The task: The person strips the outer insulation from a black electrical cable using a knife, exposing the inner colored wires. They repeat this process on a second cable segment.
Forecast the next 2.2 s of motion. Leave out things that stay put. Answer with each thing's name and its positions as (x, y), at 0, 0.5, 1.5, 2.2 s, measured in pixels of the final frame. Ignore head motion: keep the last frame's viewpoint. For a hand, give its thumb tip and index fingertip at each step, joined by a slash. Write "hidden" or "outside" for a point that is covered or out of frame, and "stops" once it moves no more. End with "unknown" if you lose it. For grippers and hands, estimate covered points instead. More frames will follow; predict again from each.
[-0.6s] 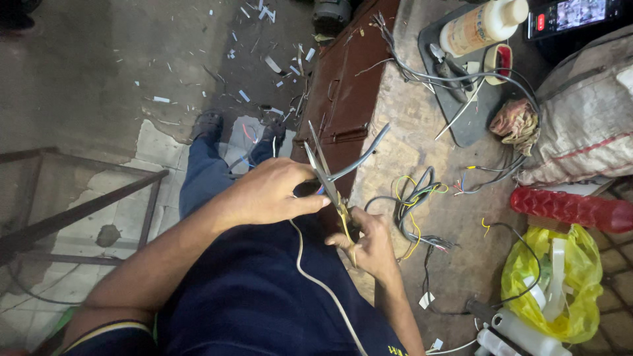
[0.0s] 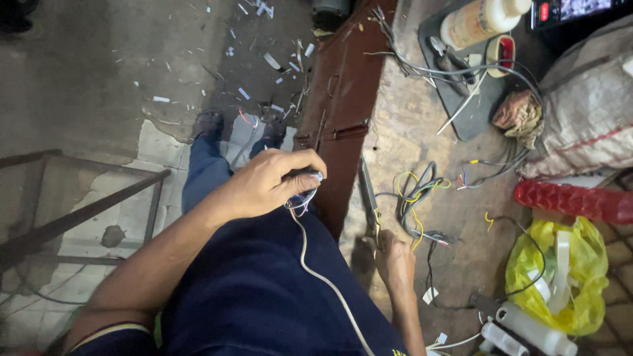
brass-handled scissors: (374, 218) (389, 217) stops
grey cable with colored inner wires: (302, 180) (239, 144) (326, 162) (305, 141)
left hand: (320, 180)/(321, 173) (337, 174)/(324, 169) (328, 158)/(314, 146) (287, 108)/(309, 136)
right hand: (370, 239)/(381, 239) (310, 192)/(328, 154) (332, 181)/(321, 174) (316, 196)/(306, 186)

